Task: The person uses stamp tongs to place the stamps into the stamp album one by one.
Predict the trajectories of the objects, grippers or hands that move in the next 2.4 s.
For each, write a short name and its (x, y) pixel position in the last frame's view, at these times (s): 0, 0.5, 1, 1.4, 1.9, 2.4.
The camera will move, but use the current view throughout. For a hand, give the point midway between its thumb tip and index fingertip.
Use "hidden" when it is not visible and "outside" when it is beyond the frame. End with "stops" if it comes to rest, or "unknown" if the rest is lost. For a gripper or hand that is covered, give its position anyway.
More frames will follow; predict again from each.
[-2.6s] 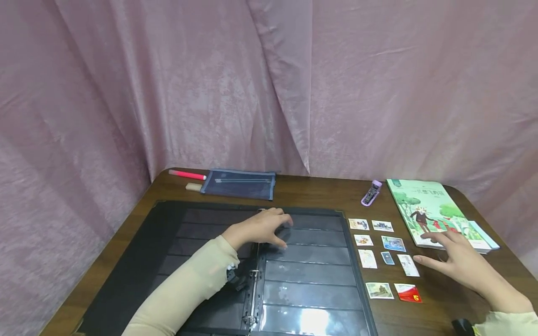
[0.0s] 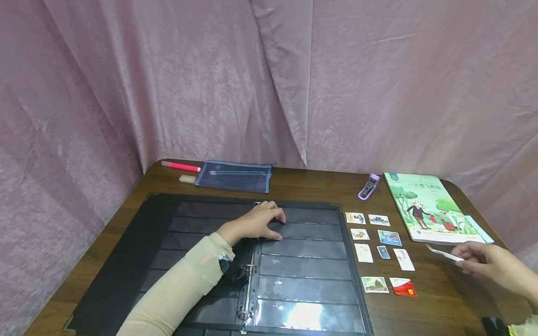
metal stamp tongs: (452, 257) (440, 246) (424, 228) (407, 220) (390, 214) (382, 214)
right hand: (450, 259) (438, 246) (423, 228) (407, 220) (390, 214) (382, 214)

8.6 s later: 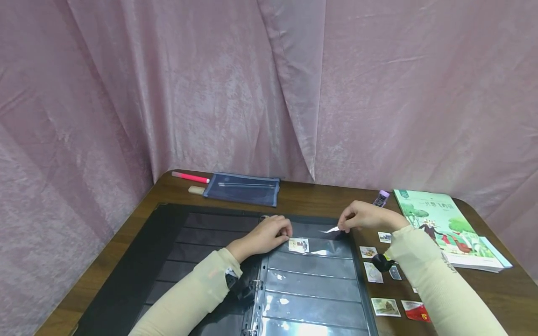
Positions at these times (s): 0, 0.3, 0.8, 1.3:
metal stamp tongs: (335, 229) (348, 226) (366, 223) (381, 224)
right hand: (337, 228) (350, 225) (367, 224) (382, 224)

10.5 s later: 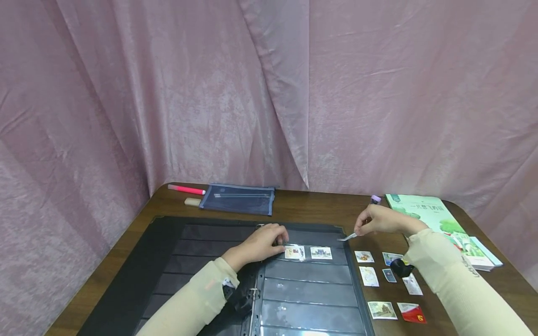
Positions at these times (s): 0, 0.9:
metal stamp tongs: (352, 235) (377, 240)
left hand: (284, 245) (287, 266)
right hand: (353, 233) (377, 237)

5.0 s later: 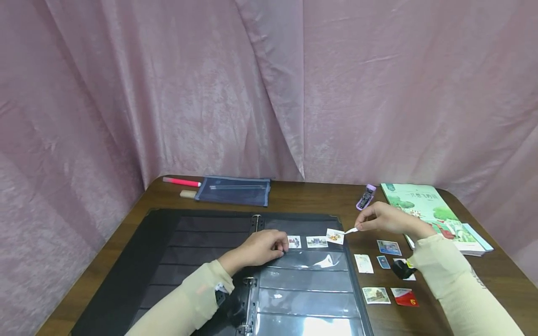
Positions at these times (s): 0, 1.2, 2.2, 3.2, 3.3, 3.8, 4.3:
metal stamp tongs: (353, 230) (320, 238) (310, 249) (322, 240) (325, 238) (343, 234) (367, 234)
white stamp with orange picture: (335, 236) (303, 245) (293, 258) stops
right hand: (353, 228) (320, 236) (309, 246) (322, 238) (326, 237) (345, 233) (368, 231)

